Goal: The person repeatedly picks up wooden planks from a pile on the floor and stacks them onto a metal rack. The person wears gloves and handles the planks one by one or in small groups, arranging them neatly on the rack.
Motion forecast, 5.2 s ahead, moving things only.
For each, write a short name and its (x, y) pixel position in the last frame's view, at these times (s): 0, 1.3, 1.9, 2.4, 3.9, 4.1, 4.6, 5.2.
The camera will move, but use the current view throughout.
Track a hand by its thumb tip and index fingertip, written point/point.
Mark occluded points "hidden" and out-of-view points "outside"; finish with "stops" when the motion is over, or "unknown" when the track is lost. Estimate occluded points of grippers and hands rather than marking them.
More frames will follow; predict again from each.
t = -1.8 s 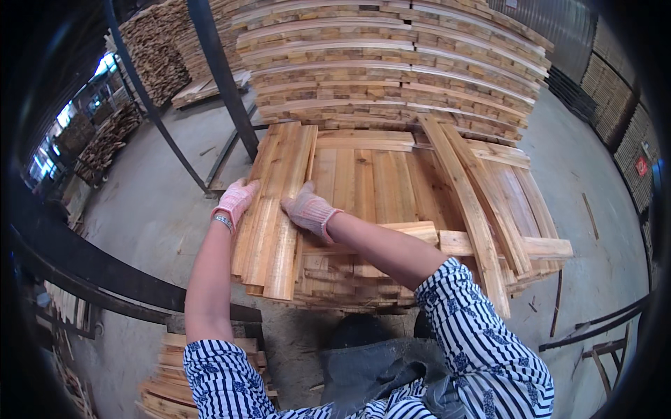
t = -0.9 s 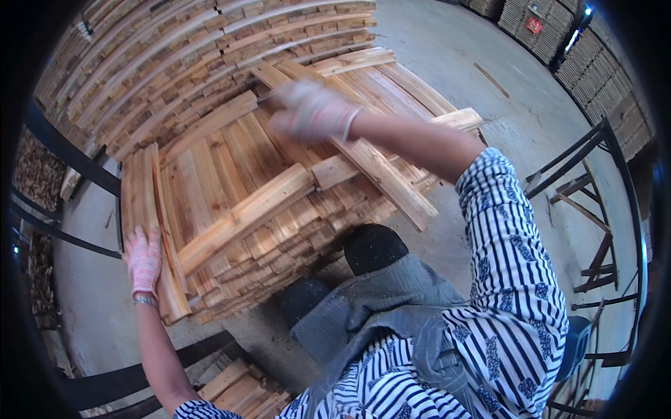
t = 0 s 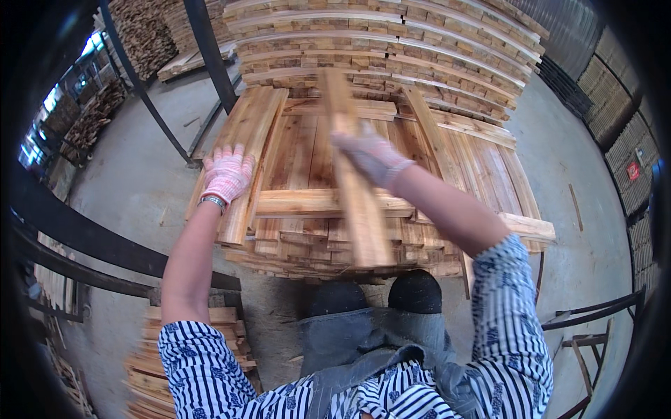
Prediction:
wooden plank: (351, 162) (270, 166) (277, 150) stops
long wooden plank: (446, 162) (446, 162) (453, 196) (503, 193) (478, 166) (459, 167) stops
left hand: (249, 158)/(237, 146) (211, 168)/(209, 173) (265, 219)/(246, 189) (269, 193)/(249, 166) (372, 197)/(354, 187) (367, 200)/(355, 190) (366, 205)/(359, 193) (357, 204)/(354, 192)
right hand: (332, 138)/(348, 134) (254, 160)/(283, 145) (429, 180)/(446, 158) (482, 201)/(488, 162) (484, 194)/(474, 158) (466, 162)/(457, 131) (446, 132)/(434, 115) (453, 140)/(442, 117)

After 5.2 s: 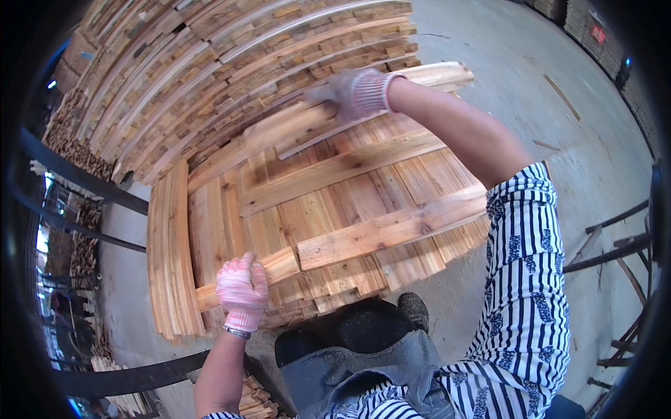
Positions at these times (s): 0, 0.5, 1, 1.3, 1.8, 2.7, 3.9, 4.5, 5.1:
long wooden plank: (383, 154) (373, 139) (350, 125) (333, 126) stops
pale wooden plank: (351, 102) (353, 121) (332, 115) (337, 114) (340, 110) hidden hidden hidden hidden
left hand: (258, 269)/(251, 257) (254, 265)/(248, 255) (256, 269)/(249, 258) (264, 271)/(253, 259) (267, 264)/(254, 258) (252, 381)/(238, 375) outside outside outside
right hand: (339, 128)/(313, 108) (352, 151)/(323, 132) (344, 133)/(318, 121) (348, 129)/(325, 113) (348, 121)/(325, 103) (247, 220)/(240, 185) outside/(246, 408) outside/(260, 413) outside

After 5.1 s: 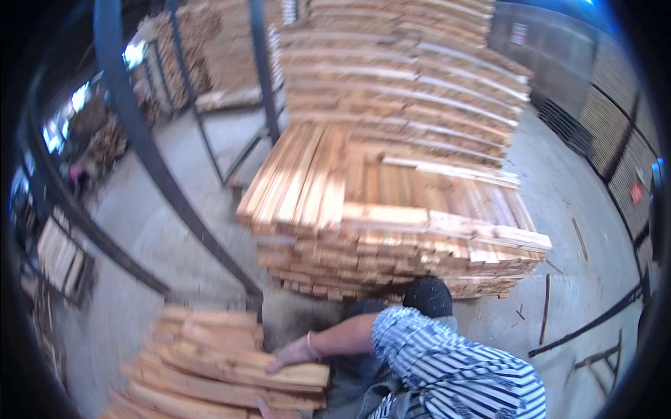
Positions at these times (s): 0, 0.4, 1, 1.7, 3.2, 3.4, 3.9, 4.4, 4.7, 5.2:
bundle of wooden planks: (246, 375) (260, 348) (466, 194) (499, 176) (475, 180) (469, 179) stops
wide wooden plank: hidden hidden (389, 166) (400, 167) (335, 176) stops
light wooden plank: hidden hidden hidden (446, 180) (453, 188) (451, 181) (423, 182) (358, 182) stops
knotty wooden plank: hidden hidden hidden (489, 170) (475, 173) (475, 173) (475, 173) (475, 173) (479, 183) (380, 179)
left hand: (265, 390)/(261, 379) (283, 372)/(259, 368) (408, 271)/(366, 237) (400, 174)/(390, 170) (342, 179)/(329, 159) (343, 177)/(328, 159) (348, 177)/(332, 161) (333, 175)/(328, 165) stops
right hand: (267, 370)/(269, 377) (292, 363)/(280, 365) (464, 259)/(436, 230) (452, 192)/(463, 177) (441, 186)/(447, 168) (443, 179)/(446, 164) (411, 177)/(416, 171) (399, 165)/(407, 161) (464, 185)/(478, 179) (365, 172)/(384, 172)

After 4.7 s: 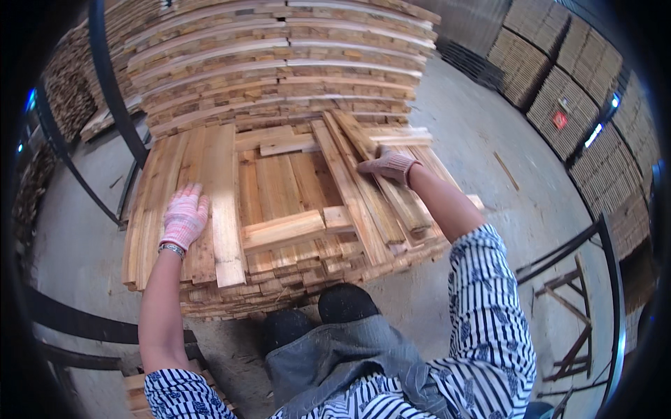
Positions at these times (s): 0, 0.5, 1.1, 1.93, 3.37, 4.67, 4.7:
bundle of wooden planks: (367, 183) (367, 183) (355, 173) (263, 185) (256, 190) stops
knotty wooden plank: (377, 168) (250, 197) (243, 193) stops
bundle of narrow wooden planks: hidden hidden hidden (168, 411) (173, 417) outside (246, 416)
left hand: (203, 198)/(195, 184) (204, 198)/(196, 185) (203, 198)/(197, 186) (215, 195)/(208, 192) outside/(223, 403) outside/(226, 418) outside
right hand: (359, 167)/(375, 152) (235, 185)/(260, 174) (341, 168)/(356, 150) (265, 169)/(269, 160) (220, 410)/(195, 376) (226, 408)/(220, 402) (230, 411)/(219, 401)

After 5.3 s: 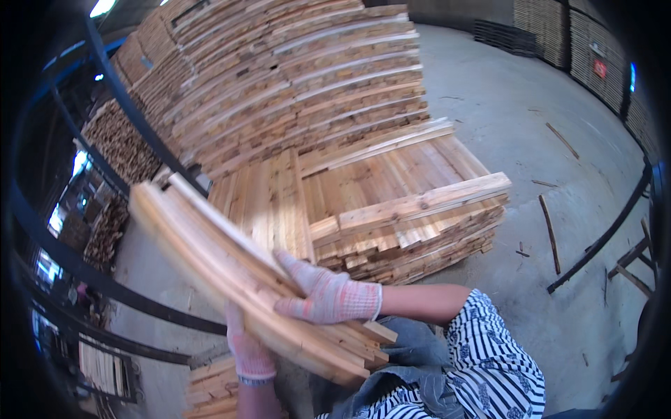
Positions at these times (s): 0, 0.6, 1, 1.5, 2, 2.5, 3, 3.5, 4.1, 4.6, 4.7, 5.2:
bundle of narrow wooden planks: (252, 278) (389, 175) (386, 186) (391, 185) (391, 184) (406, 173) (406, 173) (418, 179) (359, 196) (338, 188) stops
narrow wooden planks: hidden (373, 181) (348, 197) (314, 205) (308, 207) stops
brown wooden plank: hidden hidden (396, 195) (397, 195) (383, 185) (342, 210) (336, 209) (333, 203) stops
left hand: (222, 303)/(241, 284) (379, 154)/(354, 159) (350, 167)/(344, 176) (323, 194)/(298, 170) (281, 212)/(265, 199) (278, 216)/(267, 204) (278, 217)/(267, 206) (277, 213)/(267, 204) (284, 213)/(276, 213) (303, 339)/(290, 328) (292, 364)/(281, 357) (276, 410)/(291, 410)
right hand: (280, 307)/(287, 251) (389, 170)/(398, 164) (379, 181)/(396, 165) (368, 188)/(372, 162) (367, 172)/(366, 164) (326, 189)/(328, 184) (317, 181)/(318, 187) (401, 166)/(404, 147) (342, 174)/(348, 176) (353, 269)/(335, 242) (350, 262)/(329, 237) (262, 354)/(264, 344)

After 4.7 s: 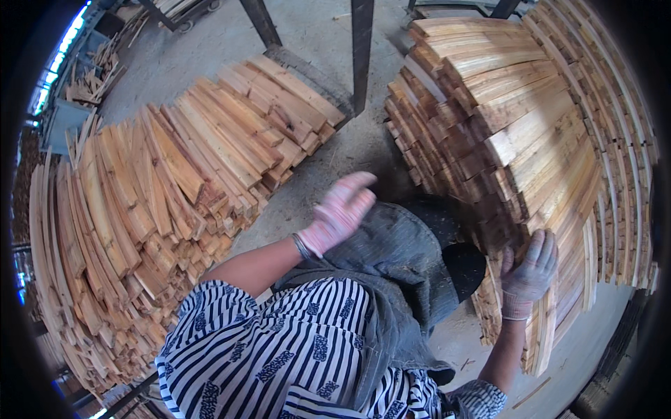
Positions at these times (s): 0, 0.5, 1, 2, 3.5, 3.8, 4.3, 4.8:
bundle of wide wooden planks: (285, 103) (285, 103) (281, 99) (315, 130) (314, 169) (317, 158) (464, 67) hidden
left hand: (369, 198)/(371, 178) (276, 177)/(287, 194) (278, 153)/(305, 168) (326, 192)/(336, 197) (296, 166)/(313, 172) (263, 165)/(290, 161) (360, 135)/(364, 86) (601, 150)/(608, 104)
right hand: (512, 249)/(542, 230) (370, 159)/(378, 150) (335, 113)/(353, 120) (355, 182)/(385, 179) (337, 214)/(359, 193) (335, 240)/(358, 177) (444, 298)/(519, 191) (599, 178)/(641, 177)

